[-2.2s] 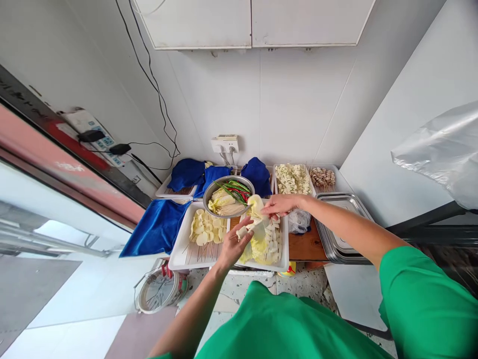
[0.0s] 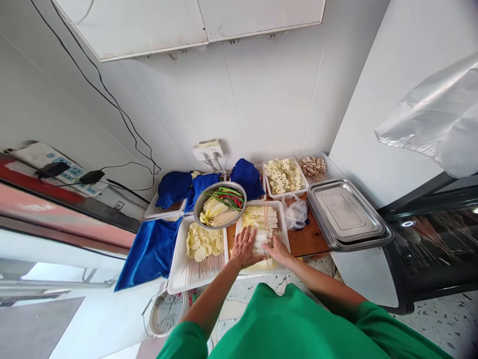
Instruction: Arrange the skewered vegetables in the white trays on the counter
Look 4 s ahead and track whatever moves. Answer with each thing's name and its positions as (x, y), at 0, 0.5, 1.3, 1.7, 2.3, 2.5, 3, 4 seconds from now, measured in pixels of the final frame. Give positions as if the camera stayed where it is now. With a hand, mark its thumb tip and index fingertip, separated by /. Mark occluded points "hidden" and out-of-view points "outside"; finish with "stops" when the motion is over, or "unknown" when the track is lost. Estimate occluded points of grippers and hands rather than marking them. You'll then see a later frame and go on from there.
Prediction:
left hand: (265, 256)/(255, 228) (268, 255)/(254, 229) (269, 257)/(254, 234) (248, 248)/(240, 230) (202, 215)/(204, 213) (216, 210)/(215, 204) (217, 211)/(217, 205) unknown
right hand: (261, 244)/(265, 235) (267, 251)/(272, 229) (276, 244)/(278, 232) (290, 245)/(294, 238) (290, 230)/(293, 226) (286, 231)/(290, 227) (265, 211)/(269, 204) (227, 199)/(230, 191)

